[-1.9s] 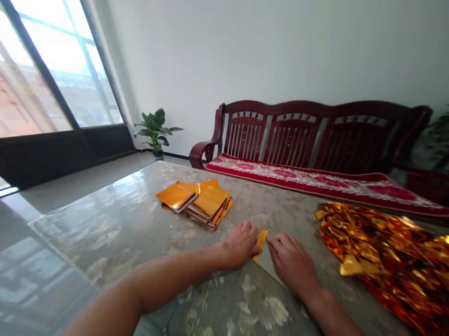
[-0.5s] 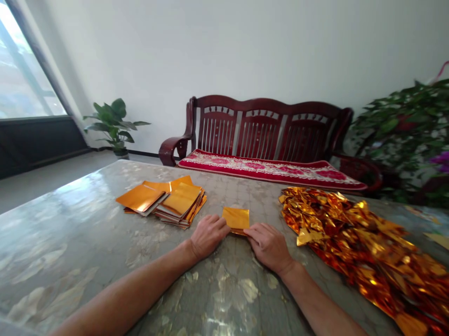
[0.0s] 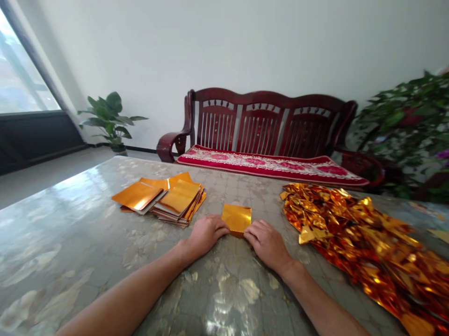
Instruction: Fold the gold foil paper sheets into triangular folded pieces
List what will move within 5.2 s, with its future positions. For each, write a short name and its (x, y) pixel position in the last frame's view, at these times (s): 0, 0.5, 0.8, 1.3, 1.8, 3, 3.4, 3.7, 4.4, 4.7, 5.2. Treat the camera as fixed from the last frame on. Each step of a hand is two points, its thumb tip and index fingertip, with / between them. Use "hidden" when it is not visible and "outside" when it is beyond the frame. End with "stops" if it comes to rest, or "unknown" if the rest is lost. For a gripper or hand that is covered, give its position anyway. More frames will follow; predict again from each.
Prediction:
left hand: (228, 229)/(228, 234) (228, 226)/(220, 233) (226, 227)/(219, 234) (227, 226)/(218, 232) (227, 226)/(218, 228) (225, 225)/(219, 229) (224, 228)/(220, 230) (224, 228)/(220, 231) (225, 231)/(227, 225) (230, 244)/(231, 243) (223, 253)/(226, 253)
right hand: (246, 232)/(246, 237) (248, 231)/(247, 235) (245, 230)/(246, 237) (247, 231)/(247, 237) (246, 230)/(247, 234) (247, 231)/(248, 235) (246, 231)/(248, 236) (246, 232)/(248, 236) (246, 233)/(248, 234) (243, 234)/(239, 236) (252, 238)/(246, 245)

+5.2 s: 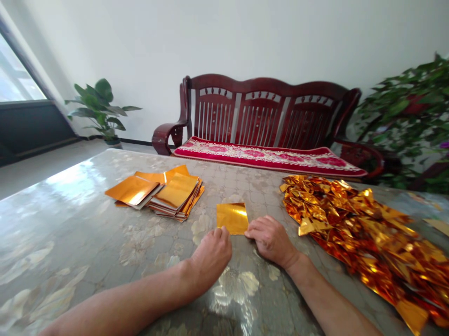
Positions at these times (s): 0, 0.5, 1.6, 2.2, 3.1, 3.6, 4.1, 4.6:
left hand: (222, 247)/(225, 246) (223, 234)/(225, 234) (225, 221)/(226, 223) (223, 215)/(228, 213) (226, 220)/(229, 218) (224, 220)/(227, 213) (222, 218)/(223, 205) (230, 230)/(229, 230)
right hand: (252, 232)/(246, 238) (246, 229)/(244, 231) (247, 222)/(246, 226) (255, 213)/(252, 216) (245, 224)/(245, 213) (249, 218)/(249, 221) (252, 217)/(250, 218) (245, 223)/(244, 224)

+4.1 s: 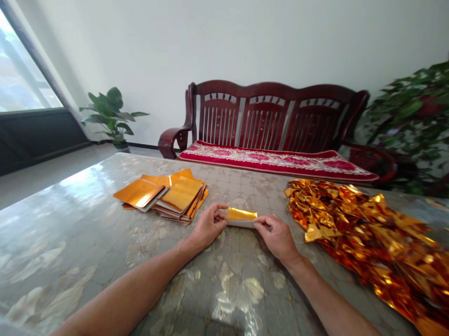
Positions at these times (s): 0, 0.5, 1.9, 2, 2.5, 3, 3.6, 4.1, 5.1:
left hand: (226, 222)/(227, 209) (234, 234)/(232, 234) (235, 228)/(232, 234) (235, 228)/(232, 235) (233, 227)/(230, 233) (231, 226)/(226, 231) (230, 227)/(222, 230) stops
right hand: (257, 222)/(254, 223) (249, 227)/(248, 228) (248, 233)/(247, 234) (247, 233)/(247, 235) (248, 230)/(249, 236) stops

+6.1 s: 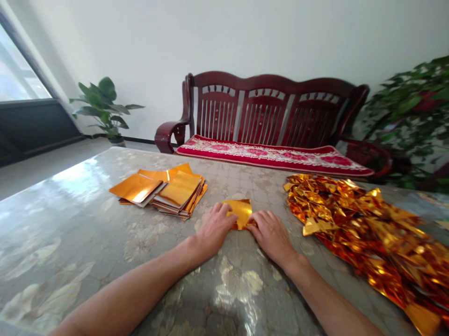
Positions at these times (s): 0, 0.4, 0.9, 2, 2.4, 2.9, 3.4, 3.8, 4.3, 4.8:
gold foil paper sheet with white back: (238, 214) (237, 214) (238, 214) (232, 207) (233, 213) (242, 228) (239, 235) (246, 217) stops
left hand: (232, 225)/(234, 221) (231, 238)/(232, 235) (226, 238)/(227, 238) (229, 226)/(229, 226) (240, 232)/(239, 233) (238, 222)/(244, 207) (236, 213)/(236, 216) (236, 216)/(241, 215) (235, 228)/(233, 228) (236, 220)/(233, 224)
right hand: (249, 224)/(250, 224) (245, 232)/(237, 230) (261, 230)/(253, 232) (258, 221)/(252, 220) (250, 220)/(249, 207) (253, 221)/(249, 204) (248, 222)/(245, 221) (262, 220)/(253, 216) (252, 224)/(249, 226) (254, 225)/(250, 226)

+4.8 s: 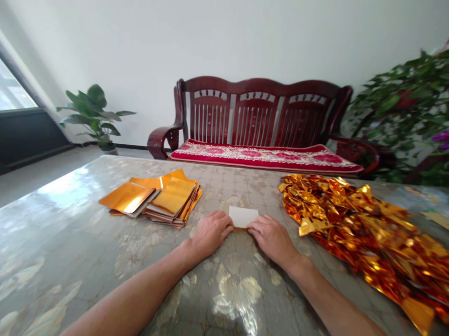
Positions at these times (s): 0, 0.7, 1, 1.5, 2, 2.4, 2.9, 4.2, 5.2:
gold foil paper sheet with white back: (242, 218) (241, 221) (240, 222) (240, 221) (241, 221) (242, 221) (236, 236) (242, 234) (245, 226)
left hand: (232, 225)/(229, 230) (232, 223)/(226, 227) (232, 223)/(225, 227) (231, 224)/(228, 219) (235, 242)/(238, 239) (228, 243)/(230, 240) (229, 226)/(233, 225) (239, 242)/(242, 234) (237, 229)/(235, 233)
right hand: (250, 229)/(246, 231) (251, 226)/(252, 230) (250, 226)/(252, 229) (252, 226)/(252, 227) (248, 226)/(251, 215) (257, 224)/(251, 217) (249, 244)/(240, 250) (251, 230)/(241, 230) (255, 235)/(253, 227)

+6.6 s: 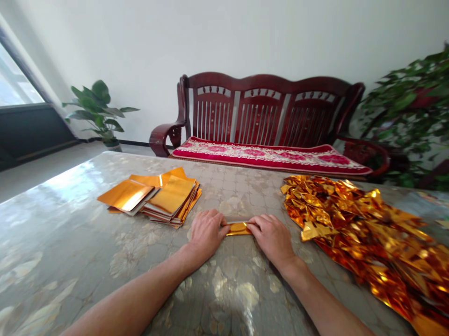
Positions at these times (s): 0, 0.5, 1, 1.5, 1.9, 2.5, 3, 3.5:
left hand: (228, 226)/(223, 228) (228, 224)/(222, 226) (226, 225)/(222, 226) (230, 228)/(230, 231) (229, 238)/(232, 236) (236, 253)/(235, 234) (231, 247)/(229, 244) (218, 224)/(227, 224)
right hand: (249, 224)/(250, 227) (250, 224)/(249, 227) (250, 224)/(249, 226) (252, 223)/(253, 221) (253, 222)/(255, 222) (248, 226)/(252, 226) (258, 219)/(259, 222) (245, 231)/(245, 237)

